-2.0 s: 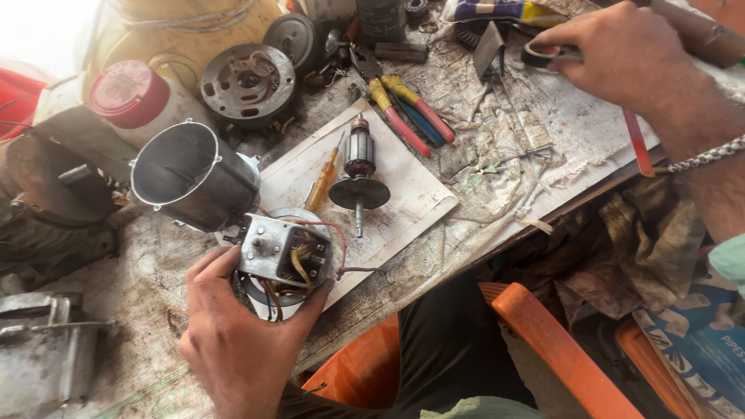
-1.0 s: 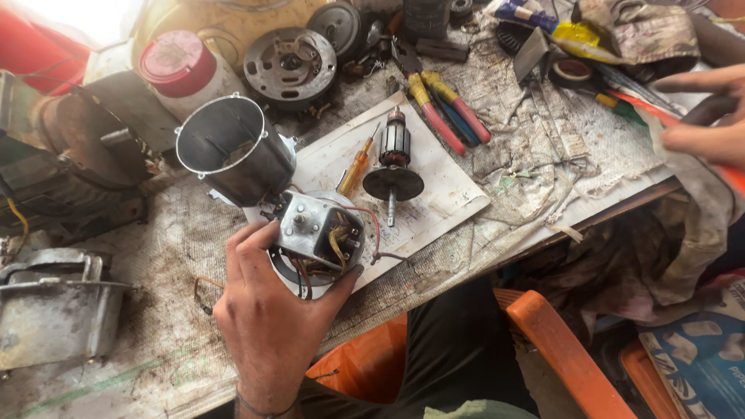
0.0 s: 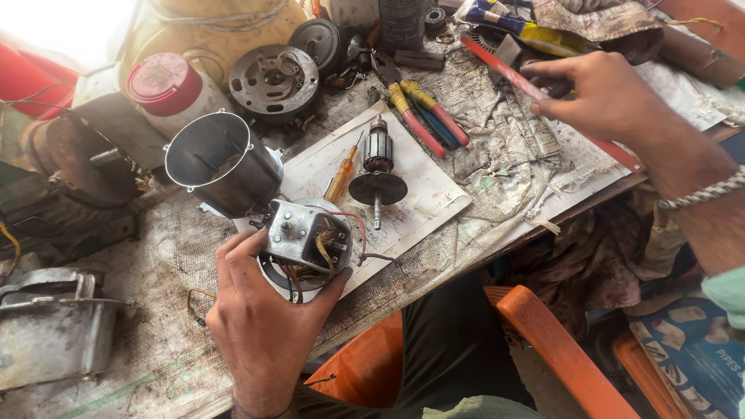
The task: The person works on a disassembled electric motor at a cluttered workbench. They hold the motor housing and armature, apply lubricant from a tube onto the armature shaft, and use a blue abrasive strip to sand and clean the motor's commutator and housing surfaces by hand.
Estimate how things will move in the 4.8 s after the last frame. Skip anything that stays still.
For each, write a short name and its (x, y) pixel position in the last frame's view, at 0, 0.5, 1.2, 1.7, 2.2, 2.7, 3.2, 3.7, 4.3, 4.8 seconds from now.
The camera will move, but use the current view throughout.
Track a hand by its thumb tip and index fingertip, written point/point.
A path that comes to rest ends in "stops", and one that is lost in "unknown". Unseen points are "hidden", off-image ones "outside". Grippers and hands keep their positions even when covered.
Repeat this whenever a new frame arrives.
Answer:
red hacksaw blade: (547, 101) (501, 73) stops
pliers with red and yellow handles: (407, 99) (407, 99) (423, 60) (445, 53) (452, 96) stops
dark grey abrasive strip: (556, 87) hidden hidden (489, 75) hidden hidden hidden hidden (489, 98) (489, 98)
motor stator assembly with wires: (305, 240) (314, 209) (348, 173) (324, 169) (321, 163) (301, 172) (303, 170) stops
left hand: (342, 273)/(264, 236) (349, 240)/(277, 204) (374, 204)/(314, 166) (353, 200)/(292, 162) (347, 191)/(290, 155) (328, 200)/(273, 165) (330, 200)/(274, 165) (335, 192)/(282, 158) (326, 194)/(273, 161) (329, 195)/(277, 162)
right hand: (533, 110)/(526, 65) (469, 132)/(470, 95) (461, 80)/(435, 51) (476, 60)/(466, 33) (407, 81)/(399, 72) (387, 88)/(382, 78) (383, 90)/(381, 78) (385, 89)/(394, 71) (376, 80)/(383, 78) (370, 91)/(367, 82)

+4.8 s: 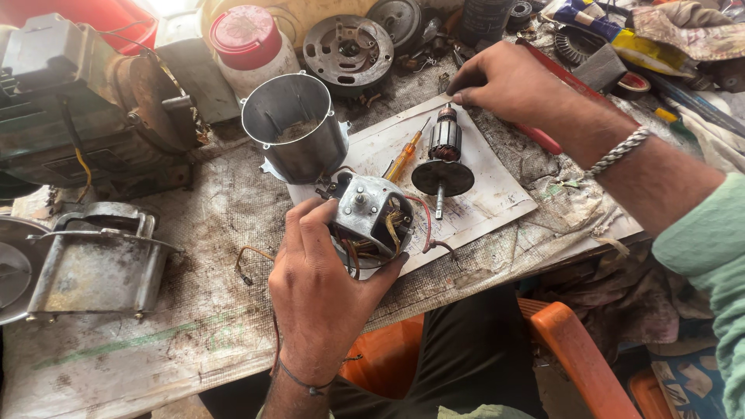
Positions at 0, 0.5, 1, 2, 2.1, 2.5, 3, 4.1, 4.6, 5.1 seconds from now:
motor armature with copper windings: (445, 151) (445, 151) (446, 165) (524, 167) (531, 171) (527, 184) (530, 182) (514, 171) (503, 162) (507, 162)
yellow and blue lubricant tube: (616, 36) (616, 36) (616, 36) (616, 36) (616, 36) (616, 36) (616, 36) (616, 36) (674, 35) (690, 17)
motor stator assembly with wires: (370, 214) (378, 212) (352, 208) stops
stained beige rag: (689, 30) (689, 30) (689, 30) (689, 30) (689, 30) (689, 30) (689, 30) (689, 30) (727, 25) outside
left hand: (400, 261)/(331, 205) (406, 255)/(344, 200) (466, 308)/(411, 210) (623, 203)/(614, 141) (630, 206)/(633, 143) (618, 209)/(628, 164) (619, 193)/(626, 146) (619, 171)/(609, 129) (603, 155)/(583, 120) (609, 159)/(595, 120)
right hand: (459, 101)/(455, 87) (449, 101)/(456, 96) (476, 119)/(476, 116) (693, 137)/(700, 124) (730, 131)/outside (704, 155)/(718, 147) (678, 153)/(686, 127) (695, 120)/(707, 94) (737, 78)/outside outside

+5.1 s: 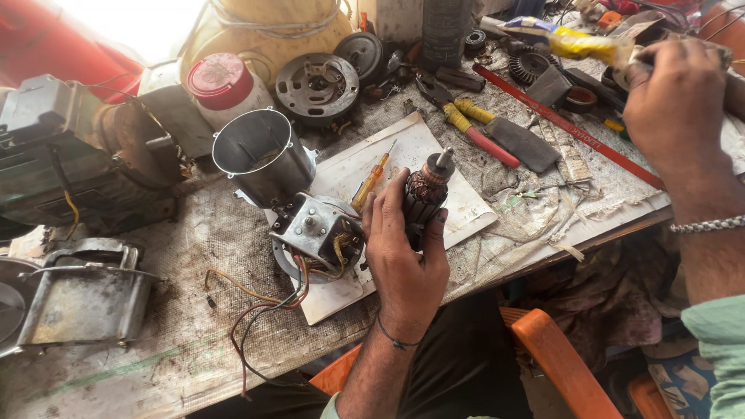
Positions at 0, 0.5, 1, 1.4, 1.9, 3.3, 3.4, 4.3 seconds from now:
motor armature with copper windings: (424, 196) (427, 188) (449, 178) (464, 174) (463, 171) (471, 166) (472, 167) (478, 168)
yellow and blue lubricant tube: (556, 38) (513, 131) (527, 125) (540, 116) (556, 115) (531, 133) (537, 131) (574, 149)
stained beige rag: (652, 41) (670, 60) stops
left hand: (437, 212)/(402, 171) (440, 205)/(407, 164) (460, 194)/(430, 154) (472, 189)/(445, 151) (471, 187)/(444, 149) (479, 183)/(453, 145) (480, 183)/(454, 145) (486, 184)/(460, 145)
right hand: (642, 77)/(651, 70) (557, 209)/(579, 143) (517, 194)/(553, 135) (539, 158)/(556, 135) (604, 144)/(580, 126) (553, 161)/(529, 139) (555, 164)/(526, 139) (597, 129)/(575, 161)

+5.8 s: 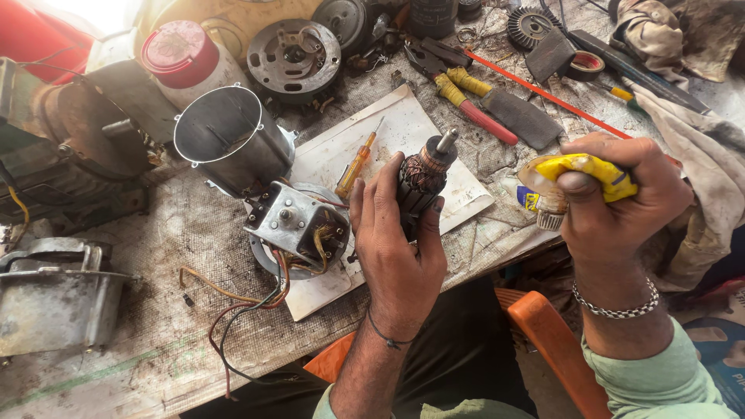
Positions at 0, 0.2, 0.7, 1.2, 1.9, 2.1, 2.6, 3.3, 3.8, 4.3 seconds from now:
motor armature with copper windings: (421, 182) (420, 181) (425, 178) (417, 184) (437, 184) (437, 184) (451, 191) (454, 195) (450, 195) (407, 215)
yellow and blue lubricant tube: (565, 180) (562, 184) (570, 162) (534, 115) (582, 111) (581, 108) (575, 100) stops
left hand: (433, 201)/(395, 155) (433, 200)/(395, 154) (436, 198)/(398, 152) (430, 202)/(389, 156) (448, 202)/(412, 157) (449, 203)/(413, 158) (460, 212)/(427, 163) (460, 218)/(426, 166) (458, 219)/(422, 165) (424, 236)/(386, 175)
right hand: (568, 177)/(586, 162) (562, 172)/(579, 169) (608, 146)/(606, 134) (547, 108)/(577, 74) (642, 93)/(668, 65) (641, 82)/(663, 58) (631, 153)/(698, 57) (474, 261)/(518, 125) (486, 263)/(508, 130) (500, 283)/(453, 120)

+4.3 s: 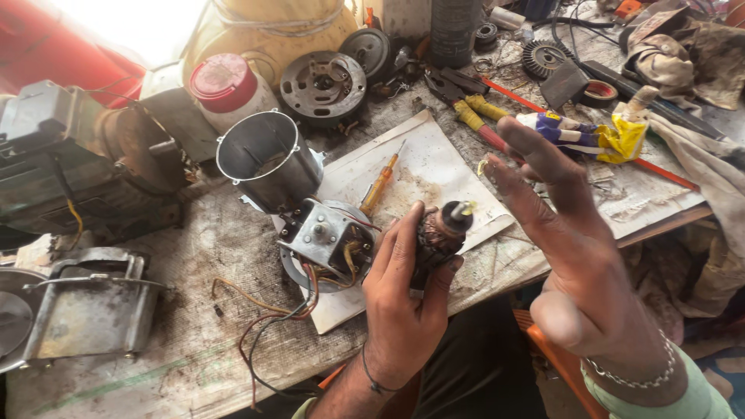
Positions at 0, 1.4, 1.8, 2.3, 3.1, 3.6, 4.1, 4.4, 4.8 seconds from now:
motor armature with copper windings: (435, 241) (414, 236) (409, 230) (389, 241) (391, 234) (391, 230) (388, 227) (387, 223) (390, 221)
left hand: (451, 261)/(415, 202) (424, 264)/(384, 201) (420, 253)/(386, 200) (421, 251)/(367, 218) (422, 249)/(368, 215) (424, 244)/(370, 209) (420, 243)/(367, 206) stops
right hand: (543, 311)/(487, 157) (411, 284)/(427, 176) (406, 287)/(435, 163) (378, 371)/(417, 182) (372, 308)/(410, 175) (386, 290)/(421, 191) (409, 265)/(433, 194) (423, 255)/(446, 191) (403, 284)/(434, 175)

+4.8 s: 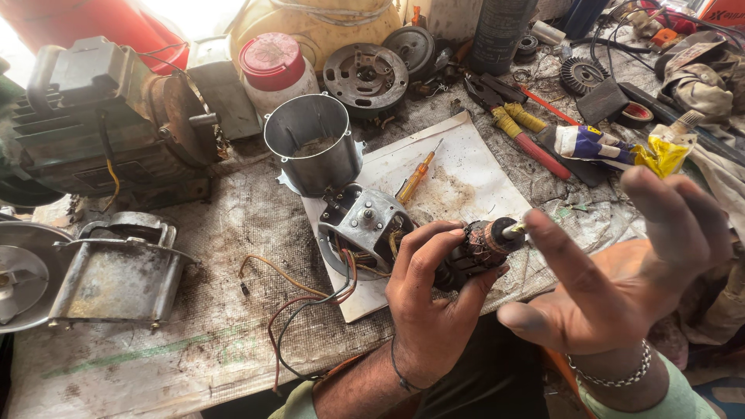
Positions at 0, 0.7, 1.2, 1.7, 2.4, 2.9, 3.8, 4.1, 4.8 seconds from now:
motor armature with copper windings: (471, 251) (470, 252) (472, 247) (484, 250) (500, 249) (497, 246) (494, 244) (489, 240) (474, 235)
left hand: (496, 270)/(457, 230) (498, 270)/(457, 230) (499, 265)/(460, 226) (503, 270)/(479, 231) (512, 271)/(494, 231) (511, 268)/(492, 228) (508, 266)/(490, 224) (510, 259)/(483, 219) (494, 254)/(470, 203)
right hand: (496, 319)/(532, 215) (508, 312)/(523, 239) (508, 336)/(513, 251) (520, 346)/(535, 231) (635, 339)/(565, 216) (682, 318)/(550, 215) (744, 249)/(553, 242) outside/(550, 230) (604, 199)/(630, 135)

